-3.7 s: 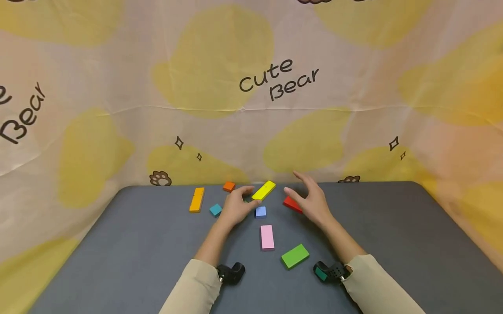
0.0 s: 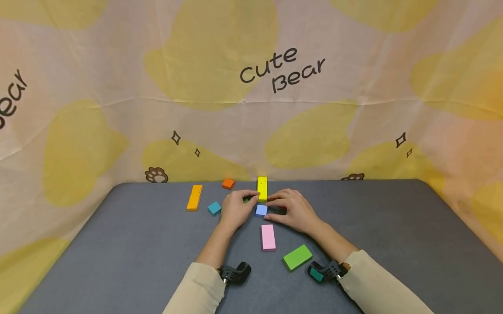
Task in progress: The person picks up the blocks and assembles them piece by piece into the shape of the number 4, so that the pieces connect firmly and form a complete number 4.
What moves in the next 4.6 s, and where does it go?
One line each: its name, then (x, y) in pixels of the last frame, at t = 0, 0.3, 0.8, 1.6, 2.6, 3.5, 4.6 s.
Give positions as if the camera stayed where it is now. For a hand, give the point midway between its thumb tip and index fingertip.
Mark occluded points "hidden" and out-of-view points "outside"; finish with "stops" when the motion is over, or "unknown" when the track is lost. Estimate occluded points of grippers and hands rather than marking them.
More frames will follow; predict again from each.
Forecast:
pink block: (268, 237) (268, 237) (268, 237) (268, 237) (268, 237) (268, 236) (263, 222)
left hand: (256, 195) (255, 199) (256, 206) (256, 207) (254, 204) (265, 242) (259, 229)
right hand: (263, 212) (263, 209) (264, 209) (265, 209) (273, 218) (269, 242) (267, 235)

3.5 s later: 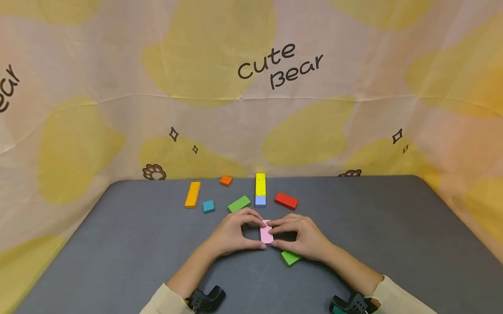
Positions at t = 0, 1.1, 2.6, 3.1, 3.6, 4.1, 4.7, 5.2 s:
pink block: (266, 232) (261, 218) stops
left hand: (263, 238) (257, 225) (258, 222) (258, 223) (258, 222) (259, 221) stops
right hand: (267, 238) (266, 231) (267, 233) (267, 234) (268, 234) (268, 233) (276, 235) (281, 248)

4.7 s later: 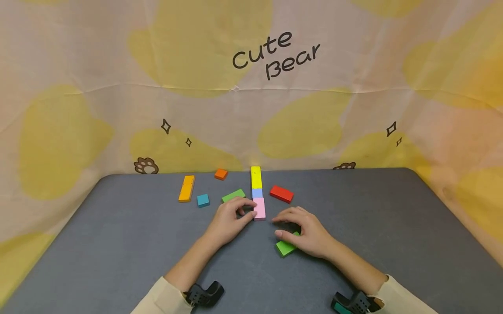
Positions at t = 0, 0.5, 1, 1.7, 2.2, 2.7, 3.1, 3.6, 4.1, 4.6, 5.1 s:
wide green block: (288, 246) (291, 246) (285, 245) (265, 246) (261, 244) (263, 237) (264, 233) stops
right hand: (271, 228) (276, 241) (271, 231) (257, 243) (257, 251) (258, 244) (258, 239) (258, 238) (258, 237) (257, 236) (266, 222)

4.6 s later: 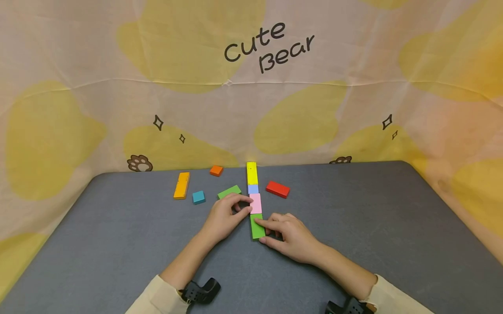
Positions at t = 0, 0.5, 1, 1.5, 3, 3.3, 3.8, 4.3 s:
right hand: (254, 232) (262, 218) (278, 185) (273, 187) (266, 192) stops

